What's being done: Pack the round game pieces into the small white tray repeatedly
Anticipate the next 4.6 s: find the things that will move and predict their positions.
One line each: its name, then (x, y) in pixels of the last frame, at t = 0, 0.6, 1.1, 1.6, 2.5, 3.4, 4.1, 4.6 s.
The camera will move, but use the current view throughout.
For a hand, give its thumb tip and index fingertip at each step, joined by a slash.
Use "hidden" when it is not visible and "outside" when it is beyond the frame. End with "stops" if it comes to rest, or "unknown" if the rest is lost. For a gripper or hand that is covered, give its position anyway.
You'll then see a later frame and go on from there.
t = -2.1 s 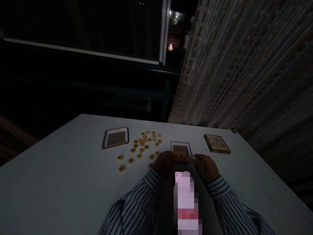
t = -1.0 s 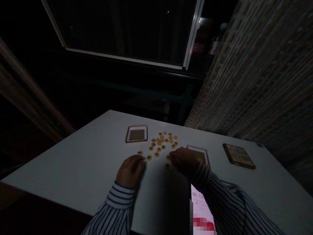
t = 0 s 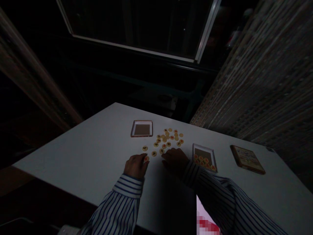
round wooden game piece with red character: (147, 159) (147, 158) (155, 158) (170, 159) (189, 159) hidden hidden hidden
left hand: (147, 161)/(146, 155) (149, 160)/(147, 153) (157, 161)/(155, 154) (172, 163)/(171, 155) (190, 160)/(190, 154) (203, 158)/(204, 158) (208, 164)/(213, 167) (203, 165)/(205, 162)
right hand: (163, 162)/(163, 158) (165, 162)/(164, 157) (173, 161)/(171, 155) (186, 160)/(183, 154) (205, 159)/(201, 158) (213, 162)/(208, 161) (209, 165)/(205, 161) (211, 164)/(207, 160)

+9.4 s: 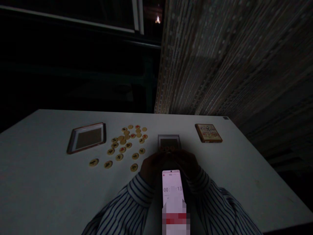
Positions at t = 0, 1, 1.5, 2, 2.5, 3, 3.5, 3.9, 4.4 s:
left hand: (166, 158)/(169, 154) (166, 157)/(167, 154) (166, 157)/(167, 153) (166, 157)/(167, 154) (166, 156)/(167, 154) (166, 157)/(168, 155) (165, 157)/(166, 155) (161, 155)/(160, 152) (159, 155)/(159, 151)
right hand: (172, 157)/(170, 153) (171, 158)/(168, 152) (171, 158)/(168, 153) (170, 159)/(167, 154) (170, 160)/(166, 154) (170, 160)/(166, 154) (171, 159)/(168, 154) (180, 153)/(177, 148) (182, 149)/(180, 142)

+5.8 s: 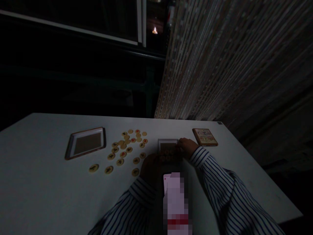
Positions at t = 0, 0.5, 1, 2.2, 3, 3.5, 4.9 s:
left hand: (160, 158)/(161, 155) (160, 158)/(160, 156) (161, 158)/(161, 156) (161, 158)/(161, 156) (160, 158)/(160, 156) (161, 158)/(160, 156) (125, 149)/(125, 144)
right hand: (178, 152)/(176, 148) (178, 151)/(176, 149) (178, 151)/(177, 148) (179, 152)/(178, 150) (180, 151)/(178, 148) (182, 147)/(181, 147) (165, 147)/(166, 147)

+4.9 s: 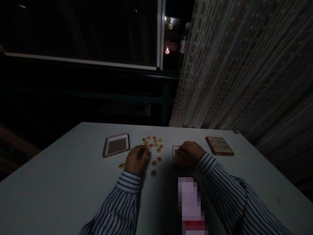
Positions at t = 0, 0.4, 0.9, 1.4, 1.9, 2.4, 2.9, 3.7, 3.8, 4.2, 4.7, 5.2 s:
round wooden game piece with red character: hidden hidden hidden hidden (144, 153) (147, 152) (154, 153) (169, 154) (170, 154) (173, 153) (178, 153) hidden
left hand: (147, 151)/(146, 147) (143, 157)/(143, 151) (144, 159)/(144, 153) (145, 158)/(144, 153) (145, 154)/(144, 148) (149, 154)/(146, 147) (156, 155)/(154, 148) (170, 156)/(169, 150) (171, 156)/(170, 149) (174, 155)/(173, 149) (179, 153)/(179, 150) (185, 156)/(188, 157)
right hand: (180, 151)/(180, 152) (162, 151)/(162, 151) (153, 160)/(152, 157) (154, 160)/(152, 157) (158, 157)/(154, 155) (165, 155)/(160, 151) (174, 153)/(170, 148) (186, 153)/(182, 149) (187, 153)/(183, 149) (190, 152)/(185, 150) (191, 154)/(187, 152) (186, 156)/(184, 155)

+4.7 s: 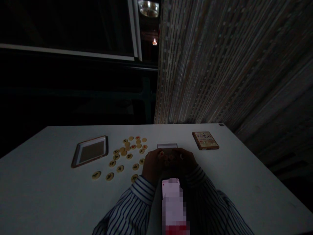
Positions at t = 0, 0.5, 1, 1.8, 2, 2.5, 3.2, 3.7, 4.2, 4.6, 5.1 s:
round wooden game piece with red character: (161, 154) hidden hidden hidden hidden (166, 156) (176, 150) (180, 148) (176, 150) stops
left hand: (162, 155)/(162, 150) (168, 157)/(172, 157) (169, 161)/(171, 156) (164, 156)/(164, 155) (164, 156)/(164, 155) (162, 157)/(162, 155) (158, 159)/(159, 155) stops
right hand: (175, 154)/(171, 151) (169, 157)/(168, 156) (169, 157)/(167, 156) (168, 158)/(165, 154) (167, 157)/(163, 154) (167, 156)/(165, 157) (177, 154)/(176, 147) (180, 151)/(179, 146) (177, 152)/(175, 148) stops

